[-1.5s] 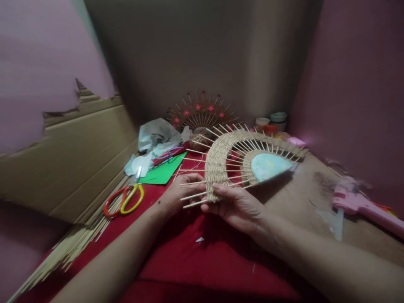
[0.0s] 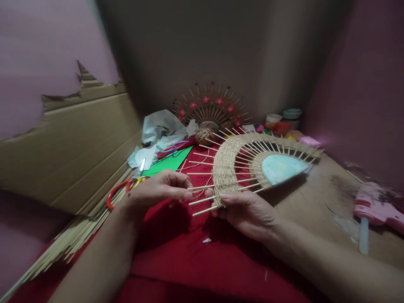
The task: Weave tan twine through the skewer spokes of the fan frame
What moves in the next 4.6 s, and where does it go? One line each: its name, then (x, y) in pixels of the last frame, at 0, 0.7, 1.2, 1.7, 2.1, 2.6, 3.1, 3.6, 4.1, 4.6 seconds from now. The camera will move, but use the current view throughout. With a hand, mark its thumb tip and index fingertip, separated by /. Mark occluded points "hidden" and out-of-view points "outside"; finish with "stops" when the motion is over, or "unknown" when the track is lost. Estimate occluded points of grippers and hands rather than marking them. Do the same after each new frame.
tan twine strand: (201, 191) (204, 182) (202, 175) (201, 172) (202, 170) (207, 169) (206, 176) (199, 165) (203, 157) (211, 161)
left hand: (191, 197)/(189, 198) (196, 182)/(195, 186) (193, 167)/(190, 173) (195, 161)/(194, 165) (198, 160)/(197, 162) (200, 167)/(203, 167) (201, 168)/(200, 171) (192, 150)/(190, 154) (203, 141)/(203, 143) (214, 150)/(213, 154)
right hand: (221, 199)/(213, 193) (223, 200)/(215, 194) (222, 200)/(215, 194) (220, 200)/(213, 195) (221, 201)/(211, 195) (221, 199)/(209, 195) (222, 200)/(207, 199) (222, 204)/(207, 201) stops

